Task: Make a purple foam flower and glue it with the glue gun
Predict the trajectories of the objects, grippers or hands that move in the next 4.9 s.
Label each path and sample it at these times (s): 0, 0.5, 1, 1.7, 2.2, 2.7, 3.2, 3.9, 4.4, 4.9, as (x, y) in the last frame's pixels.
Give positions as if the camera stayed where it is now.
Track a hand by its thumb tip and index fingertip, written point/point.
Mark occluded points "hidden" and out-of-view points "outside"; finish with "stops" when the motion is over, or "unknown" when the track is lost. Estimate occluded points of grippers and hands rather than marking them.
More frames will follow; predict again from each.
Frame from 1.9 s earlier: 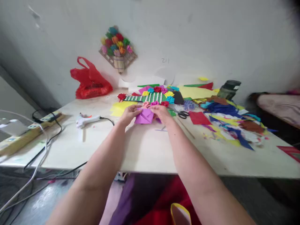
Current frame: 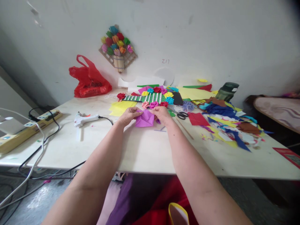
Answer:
purple craft sheet: (145, 119) (145, 121) (145, 120) (145, 118) (144, 114) (146, 114) stops
left hand: (144, 113)/(142, 114) (145, 114)/(143, 115) (145, 112)/(141, 114) (144, 110)/(140, 114) (142, 110)/(143, 106) (141, 119)/(145, 112) (144, 117)/(144, 113) stops
right hand: (149, 111)/(151, 113) (146, 113)/(148, 116) (151, 103)/(150, 112) (148, 107)/(149, 113) (148, 112)/(147, 109) (148, 111)/(148, 105) (148, 110)/(149, 101) (146, 116)/(145, 105) (148, 111)/(146, 104) (153, 107)/(150, 104)

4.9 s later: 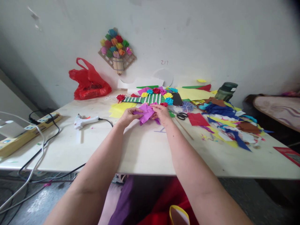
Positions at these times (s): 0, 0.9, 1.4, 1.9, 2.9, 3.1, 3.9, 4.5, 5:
purple craft sheet: (146, 113) (144, 116) (145, 121) (144, 117) (144, 115) stops
left hand: (144, 116)/(143, 112) (141, 118)/(142, 111) (142, 122)/(146, 115) (141, 118)/(143, 106) (140, 114)/(141, 106) (139, 112)/(141, 110) (137, 113)/(137, 112) (141, 114)/(138, 115) (141, 114)/(137, 112)
right hand: (153, 108)/(149, 105) (150, 107)/(147, 106) (147, 114)/(149, 114) (148, 112)/(149, 113) (149, 109)/(147, 108) (150, 110)/(147, 108) (150, 110)/(147, 108) (150, 110)/(148, 108) (147, 112)/(146, 107)

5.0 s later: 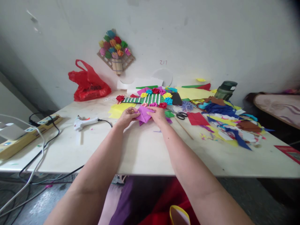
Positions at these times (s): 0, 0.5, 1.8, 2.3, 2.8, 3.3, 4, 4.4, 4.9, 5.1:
left hand: (140, 114)/(136, 112) (141, 116)/(142, 113) (138, 115)/(141, 112) (138, 114)/(141, 111) (142, 115)/(143, 112) (140, 113)/(140, 111) (140, 113)/(140, 110) (140, 112)/(140, 110) (142, 115)/(142, 112) (144, 118)/(144, 114)
right hand: (147, 112)/(145, 107) (145, 112)/(144, 110) (140, 116)/(139, 116) (142, 114)/(143, 115) (143, 115)/(145, 116) (153, 104)/(150, 105) (146, 113)/(148, 115) (149, 107)/(151, 110) (146, 112)/(148, 110) (144, 116)/(146, 115)

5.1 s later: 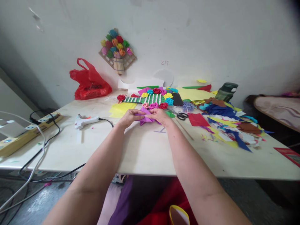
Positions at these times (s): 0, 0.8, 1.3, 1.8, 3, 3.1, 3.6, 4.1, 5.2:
left hand: (144, 118)/(144, 114) (143, 113)/(142, 107) (141, 112)/(140, 115) (141, 113)/(142, 109) (144, 118)/(143, 118) (144, 117)/(143, 118) (143, 114)/(142, 115) (144, 115)/(138, 118) (141, 114)/(142, 113)
right hand: (145, 116)/(146, 114) (147, 114)/(153, 116) (148, 112)/(152, 115) (148, 112)/(151, 115) (145, 115)/(150, 117) (145, 114)/(148, 117) (144, 117)/(145, 114) stops

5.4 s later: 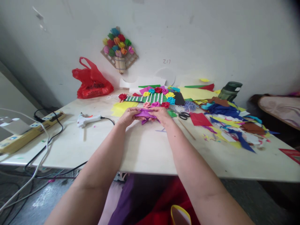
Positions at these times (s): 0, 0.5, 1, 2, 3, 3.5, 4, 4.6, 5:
right hand: (148, 113)/(145, 109) (148, 113)/(145, 110) (150, 105)/(146, 110) (148, 114)/(148, 117) (147, 115)/(150, 117) (147, 115)/(149, 117) (147, 112)/(148, 114) stops

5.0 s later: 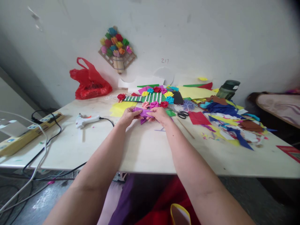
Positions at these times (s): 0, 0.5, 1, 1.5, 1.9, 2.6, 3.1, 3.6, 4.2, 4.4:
left hand: (144, 111)/(141, 112) (144, 113)/(142, 114) (143, 112)/(141, 113) (144, 113)/(142, 113) (143, 114)/(143, 113) (141, 114)/(143, 110) (140, 113)/(141, 110) (137, 111)/(141, 110) (141, 115)/(144, 110) (142, 116)/(145, 112)

